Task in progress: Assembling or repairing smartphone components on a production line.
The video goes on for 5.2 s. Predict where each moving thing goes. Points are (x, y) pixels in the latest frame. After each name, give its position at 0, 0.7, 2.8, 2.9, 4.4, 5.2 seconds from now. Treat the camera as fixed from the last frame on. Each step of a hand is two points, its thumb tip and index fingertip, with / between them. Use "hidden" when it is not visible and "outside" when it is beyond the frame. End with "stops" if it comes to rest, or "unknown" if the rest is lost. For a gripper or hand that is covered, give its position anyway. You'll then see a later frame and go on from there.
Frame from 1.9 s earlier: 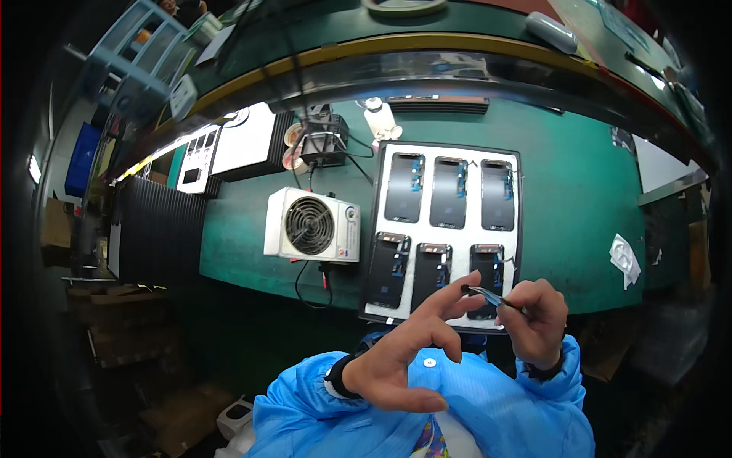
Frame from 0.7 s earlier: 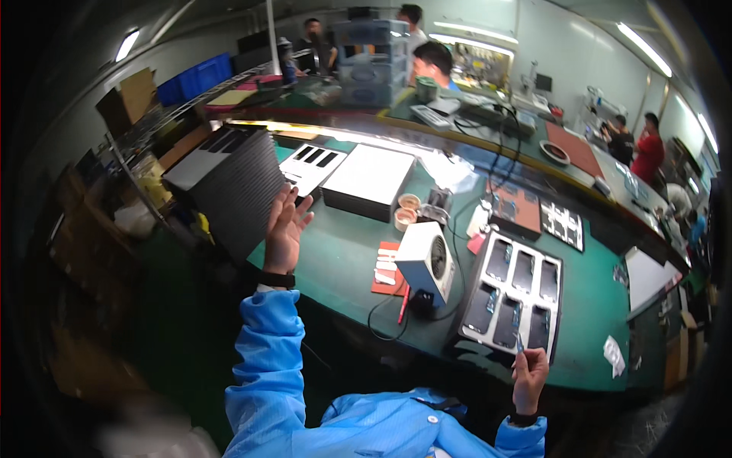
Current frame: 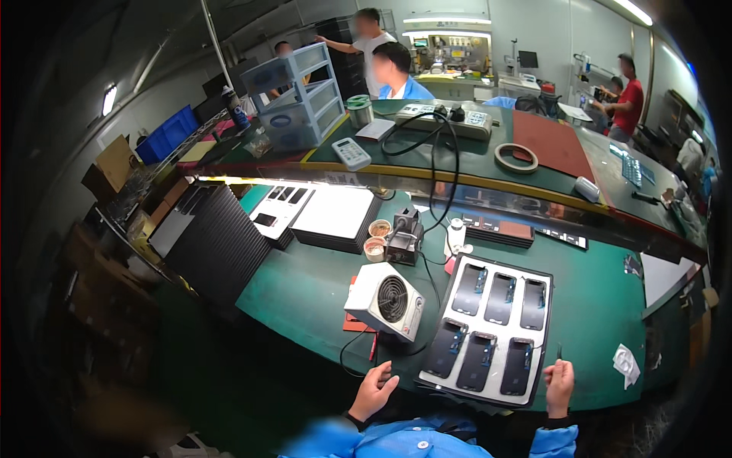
metal tweezers: (559, 357) (542, 349) hidden hidden (528, 303) (533, 312)
foam-lined tray of six phone screens: (489, 330) (495, 330) (506, 343) stops
left hand: (395, 378)/(390, 364) (423, 375)/(419, 358) (427, 350)/(432, 332) (428, 344)/(432, 325) (520, 332)/(516, 315) (524, 328)/(522, 316)
right hand: (558, 363)/(553, 369) (545, 352)/(549, 336) (565, 379)/(558, 376) (568, 376)/(560, 373) (527, 304)/(532, 306) (535, 317)/(541, 318)

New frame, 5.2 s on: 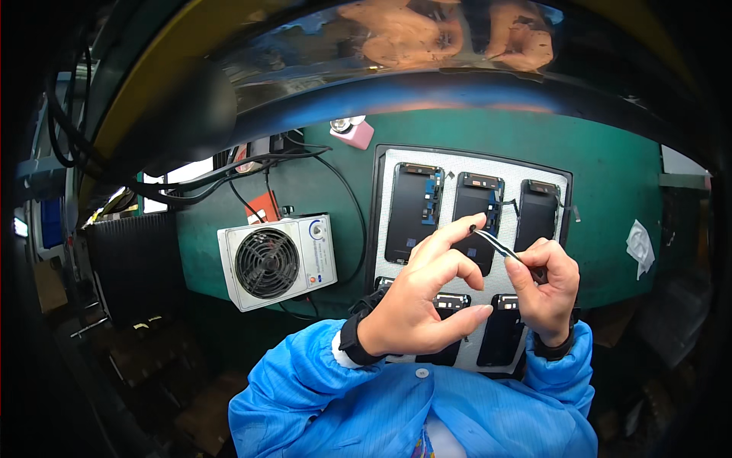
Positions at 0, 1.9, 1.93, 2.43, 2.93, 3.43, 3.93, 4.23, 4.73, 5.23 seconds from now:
metal tweezers: (503, 248) (547, 292) (547, 291) (544, 295) (543, 297) (544, 297) (546, 291) (545, 293) stops
left hand: (479, 313)/(476, 288) (393, 300)/(390, 267) (393, 300)/(390, 267) (391, 305)/(383, 270) unknown
right hand: (508, 262)/(520, 265) (555, 297)/(559, 290) (554, 296)/(558, 289) (552, 299)/(554, 291) (549, 299)/(554, 294) (546, 297)/(554, 294) (544, 294)/(555, 289) (545, 295)/(554, 291) (544, 294)/(553, 290) (545, 298)/(552, 296)

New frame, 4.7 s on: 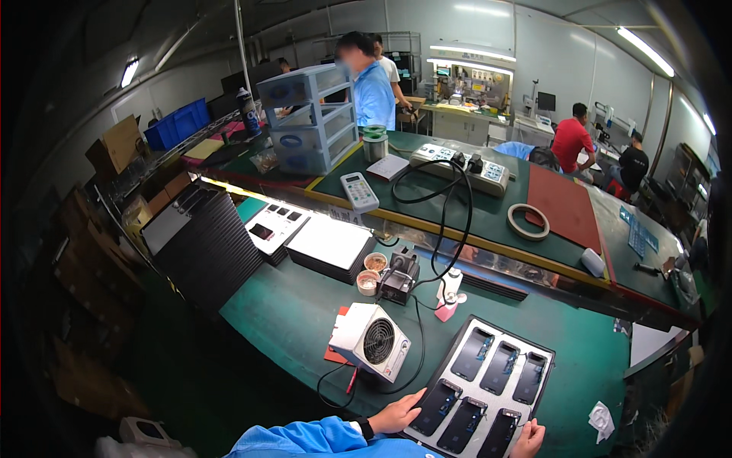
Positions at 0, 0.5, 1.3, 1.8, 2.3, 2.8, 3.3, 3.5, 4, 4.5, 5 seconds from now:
left hand: (419, 411)/(424, 388) (418, 411)/(423, 388) (418, 412)/(423, 388) (416, 410)/(421, 388) outside unknown
right hand: (525, 426)/(532, 425) (527, 425)/(531, 427) (529, 427)/(530, 428) (529, 426)/(530, 424) (535, 423)/(532, 426) (532, 423)/(530, 425) (533, 424)/(530, 432) (532, 425)/(529, 433) (537, 427)/(536, 428) (541, 421)/(543, 421) (541, 421)/(545, 421)

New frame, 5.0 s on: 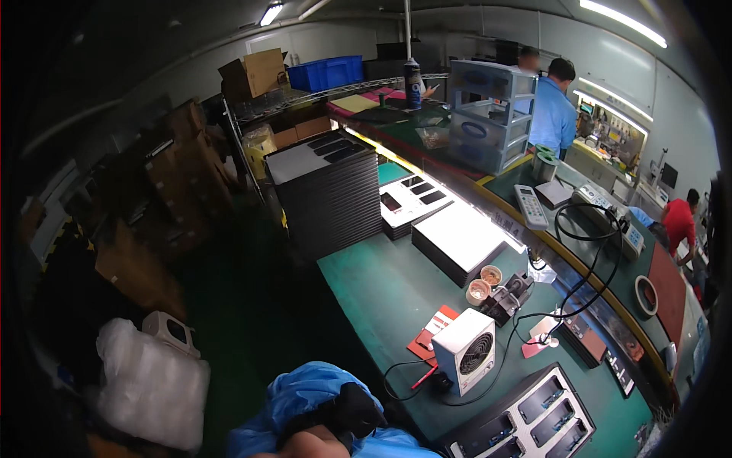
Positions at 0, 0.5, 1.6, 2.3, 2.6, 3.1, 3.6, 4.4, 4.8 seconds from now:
left hand: outside outside (492, 342)/(552, 337) (460, 419)/(459, 396) (454, 432)/(462, 422) (457, 435)/(469, 425) stops

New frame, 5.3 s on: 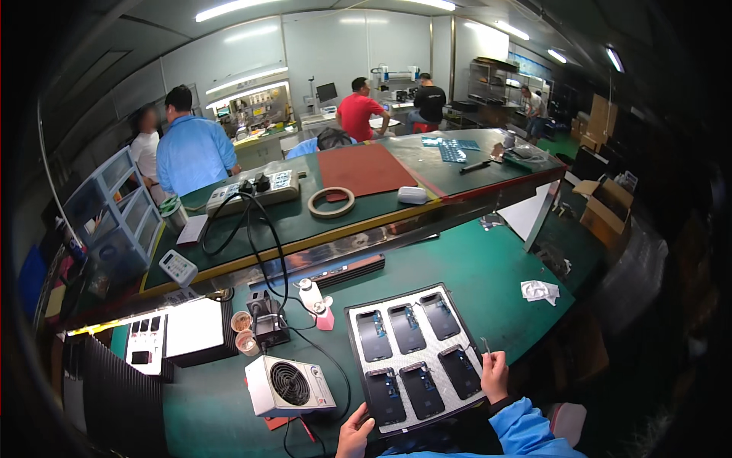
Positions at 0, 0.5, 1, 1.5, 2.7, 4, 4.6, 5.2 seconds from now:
metal tweezers: (486, 350) (486, 345) (439, 310) (430, 310) (435, 319) (438, 332) (424, 329) (403, 326)
left hand: (374, 421)/(371, 406) (370, 430)/(356, 411) (347, 403)/(330, 385) (413, 335)/(399, 311) (414, 329)/(405, 314) (444, 401)/(411, 372) (464, 423)/(456, 398) (453, 417)/(415, 379)
right hand: (486, 355)/(490, 359) (492, 335)/(492, 340) (440, 312)/(444, 313) (430, 312)/(434, 314) (438, 321)/(443, 322) (447, 323)/(440, 335) (433, 328)/(425, 341) (406, 337)/(415, 333)

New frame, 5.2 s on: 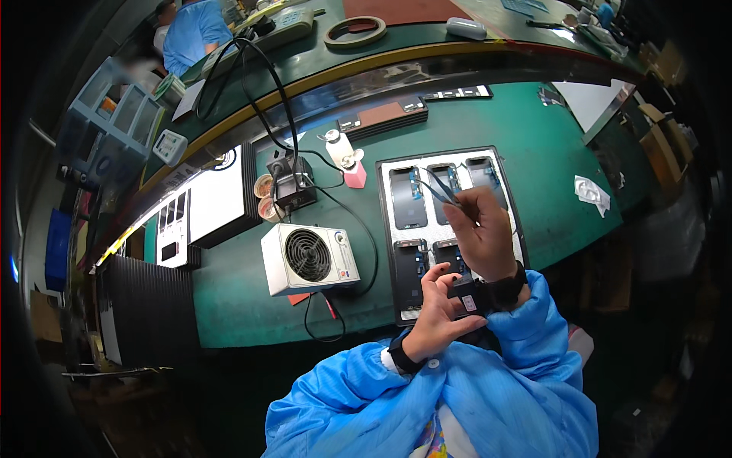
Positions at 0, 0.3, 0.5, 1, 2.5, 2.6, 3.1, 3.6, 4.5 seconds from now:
metal tweezers: (444, 194) (443, 198) (433, 233) (381, 286) (370, 302) (371, 299) (377, 300) (443, 312) (444, 331)
left hand: (482, 323)/(449, 262) (477, 332)/(450, 267) (446, 304)/(420, 251) (365, 284)/(383, 276) (357, 294)/(369, 287) (358, 291)/(369, 283) (363, 290)/(374, 281) (447, 321)/(450, 307) (457, 337)/(461, 321)
right hand: (447, 209)/(457, 206) (447, 214)/(453, 212) (438, 243)/(442, 236) (512, 199)/(507, 196) (494, 174)/(502, 185) (495, 175)/(501, 182) (534, 206)/(537, 202) (472, 338)/(463, 308) (452, 342)/(446, 329)

